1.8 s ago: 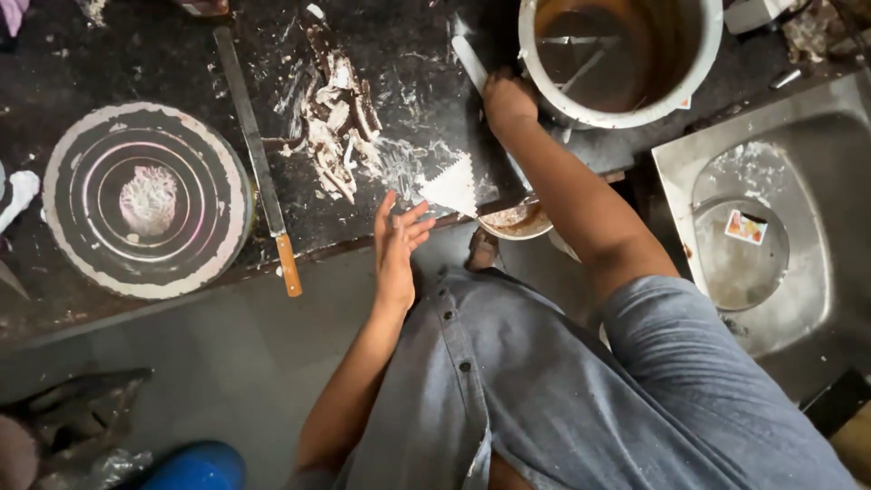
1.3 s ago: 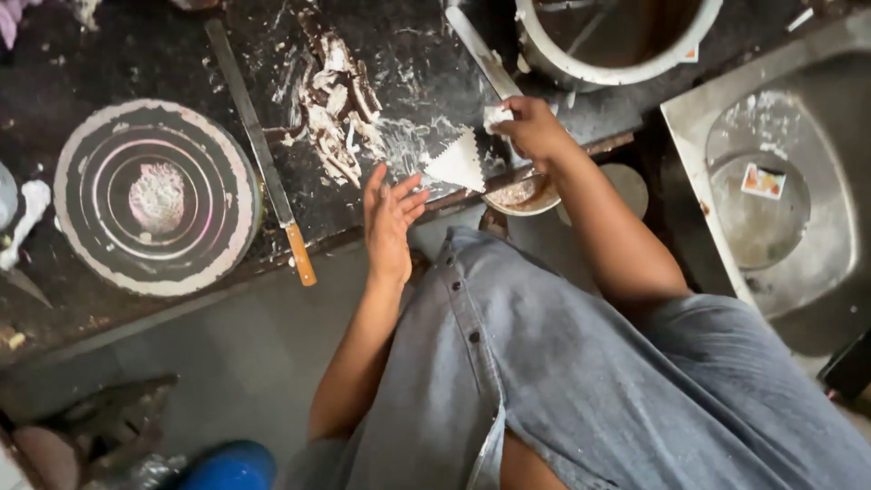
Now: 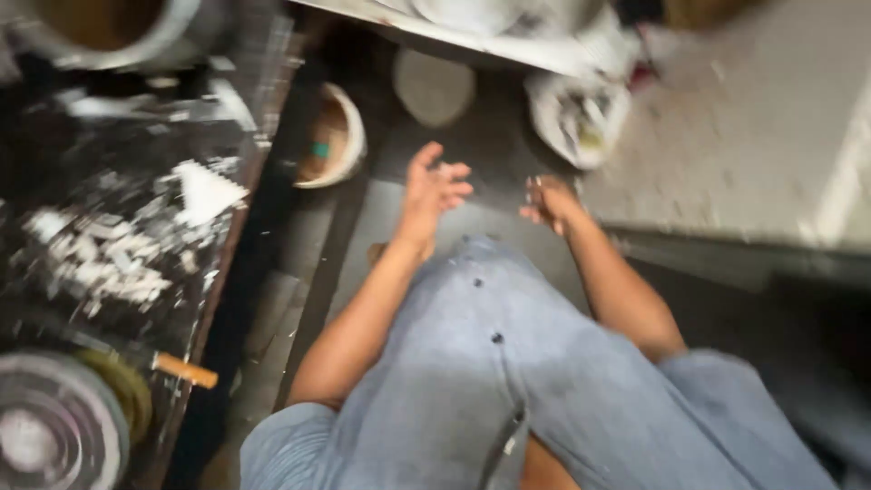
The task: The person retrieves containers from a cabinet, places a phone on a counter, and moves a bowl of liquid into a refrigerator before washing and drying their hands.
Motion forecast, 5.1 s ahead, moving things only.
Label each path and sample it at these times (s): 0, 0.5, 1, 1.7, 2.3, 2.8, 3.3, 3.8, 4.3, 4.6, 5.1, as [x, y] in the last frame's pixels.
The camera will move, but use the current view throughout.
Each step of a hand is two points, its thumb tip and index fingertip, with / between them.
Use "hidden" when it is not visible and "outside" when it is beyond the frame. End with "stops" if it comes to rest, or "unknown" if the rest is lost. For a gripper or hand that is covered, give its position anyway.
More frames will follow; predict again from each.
large aluminium pot: [98, 24] [98, 24] outside [260, 38] [594, 255] [686, 262] [731, 299] outside outside outside outside
glass refrigerator door: [800, 269] [800, 269] [800, 269] [800, 269] [800, 269] outside outside outside stops
left hand: [444, 169]/[438, 148] [173, 39]/[200, 58] [139, 60]/[144, 57] [210, 120]/[219, 123] [503, 231]/[503, 233] [595, 232]/[598, 227] [637, 264]/[631, 267] [770, 348]/[767, 345] outside outside outside
right hand: [527, 182]/[527, 186] [396, 127]/[398, 123] [393, 125]/[395, 126] [490, 206]/[499, 192] [842, 266]/outside outside [846, 426]/outside [779, 471]/outside outside outside outside

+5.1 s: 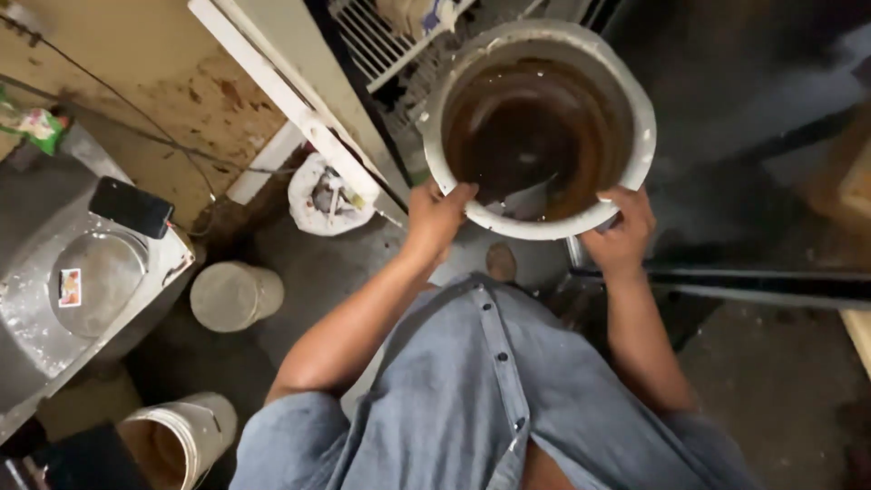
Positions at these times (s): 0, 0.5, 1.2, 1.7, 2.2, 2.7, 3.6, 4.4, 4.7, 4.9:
large aluminium pot: [539, 131] [509, 89] [479, 55] [453, 51] [433, 58] [432, 68] [426, 71] hidden hidden hidden
glass refrigerator door: [749, 157] [749, 157] [749, 157] [749, 157] [749, 157] [749, 157] [749, 157] [618, 147] [517, 171] [464, 194]
left hand: [470, 187]/[467, 196] [446, 151]/[444, 157] [449, 152]/[406, 120] [469, 147]/[422, 105] [459, 172]/[416, 122] [445, 211]/[412, 167] [448, 249]/[421, 202] [435, 375]/[404, 324] [341, 417]/[303, 372] [226, 476]/[190, 434]
right hand: [578, 212]/[603, 195] [556, 167]/[580, 146] [514, 119]/[531, 86] [467, 91]/[483, 55] [433, 78]/[460, 26] [452, 83]/[480, 26] [438, 106]/[494, 39] [613, 299]/[745, 297] [462, 289]/[520, 276] [251, 398]/[229, 378]

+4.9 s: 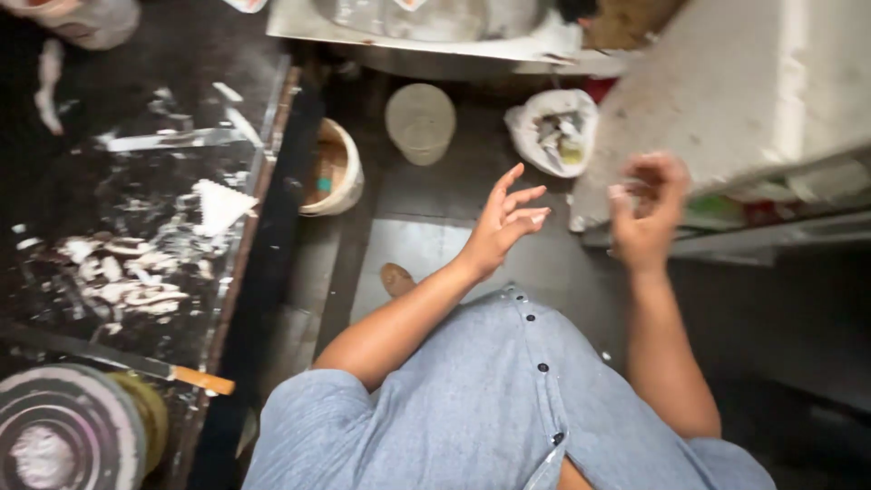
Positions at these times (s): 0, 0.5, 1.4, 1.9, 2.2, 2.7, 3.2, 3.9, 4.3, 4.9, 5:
white piping bag: hidden outside outside outside outside outside outside outside [623, 379] [657, 157] [665, 120]
left hand: [534, 222]/[518, 168] [266, 164]/[260, 146] [227, 387]/[220, 403] outside outside outside outside [528, 463]/[525, 455] [576, 327]/[575, 322] [609, 122]/[614, 120] [623, 88]/[626, 88]
right hand: [618, 192]/[652, 161] [302, 135]/[297, 114] [191, 360]/[168, 368] outside outside outside outside outside [572, 360]/[595, 370] [608, 138]/[621, 147] [617, 107]/[632, 119]

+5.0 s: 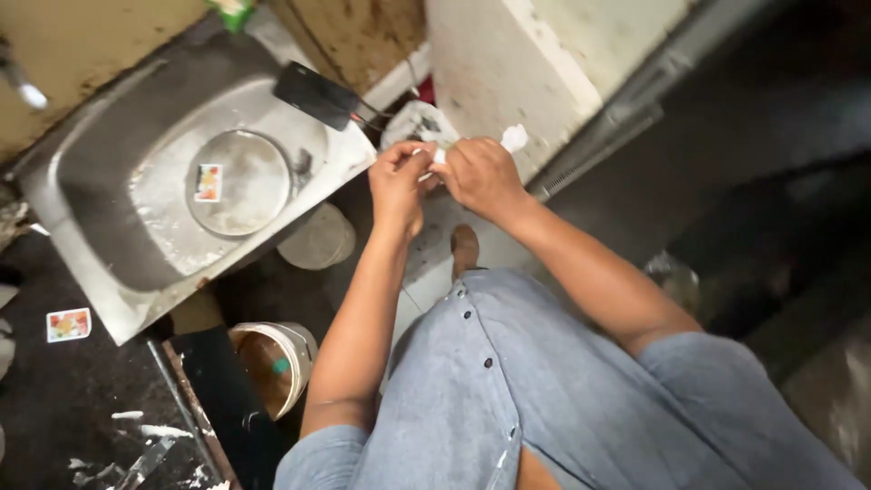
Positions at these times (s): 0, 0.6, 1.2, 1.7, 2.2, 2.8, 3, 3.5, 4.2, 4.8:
white piping bag: [479, 147] [421, 42] [387, 49] [465, 41] hidden hidden hidden hidden hidden hidden
small piping nozzle: hidden [385, 57] [358, 64] [247, 124] hidden hidden hidden hidden hidden hidden
left hand: [427, 150]/[429, 146] [373, 54]/[382, 46] [353, 64]/[363, 53] [262, 120]/[254, 119] [174, 171]/[226, 167] [192, 140]/[255, 142] [193, 116]/[259, 92] [318, 139]/[311, 72] [287, 103]/[285, 76] unknown
right hand: [434, 171]/[454, 169] [384, 72]/[410, 73] [373, 62]/[397, 67] [492, 11]/[479, 11] [491, 113]/[487, 117] [371, 85]/[378, 65] [294, 125]/[290, 89] [377, 71]/[360, 35] [480, 121]/[478, 126] [215, 135]/[214, 134]

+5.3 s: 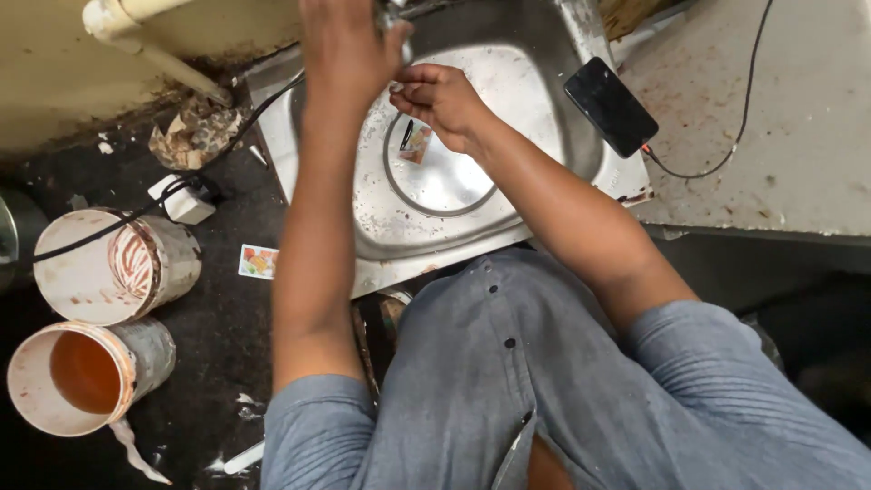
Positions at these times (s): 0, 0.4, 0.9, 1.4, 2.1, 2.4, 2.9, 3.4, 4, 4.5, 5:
right hand: [410, 86]/[397, 77] [399, 66]/[396, 78] [403, 88]/[394, 92] [391, 79]/[388, 88] [404, 122]/[396, 116] [418, 87]/[430, 105] [408, 132]/[396, 131] [414, 115]/[411, 103] [438, 168]/[411, 157] [436, 163]/[424, 160] [438, 160]/[434, 156]

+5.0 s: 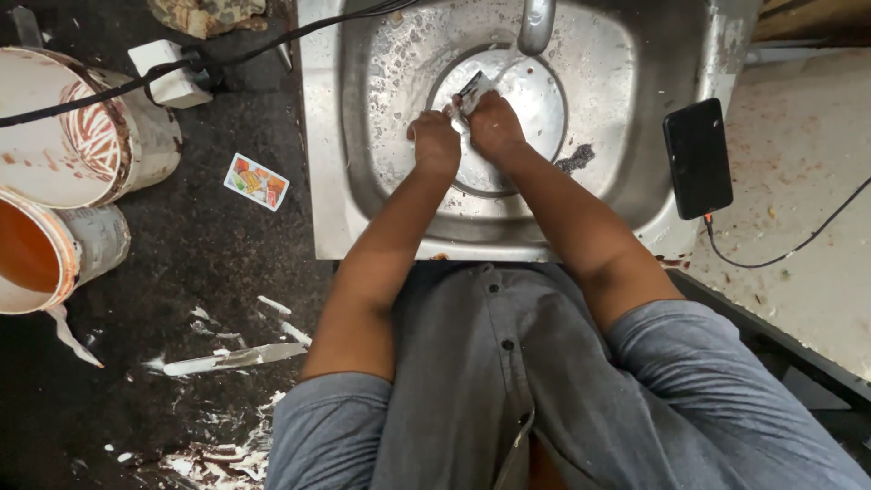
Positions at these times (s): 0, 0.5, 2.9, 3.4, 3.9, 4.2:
colourful printed card: [475, 94] [470, 100] [494, 143] [494, 143] hidden hidden
small black strip: [471, 83] [471, 83] [536, 145] [612, 212] hidden hidden
right hand: [482, 126]/[479, 118] [487, 113]/[487, 110] [560, 121]/[553, 131] [650, 175]/[622, 187] outside [751, 245]/[740, 237]

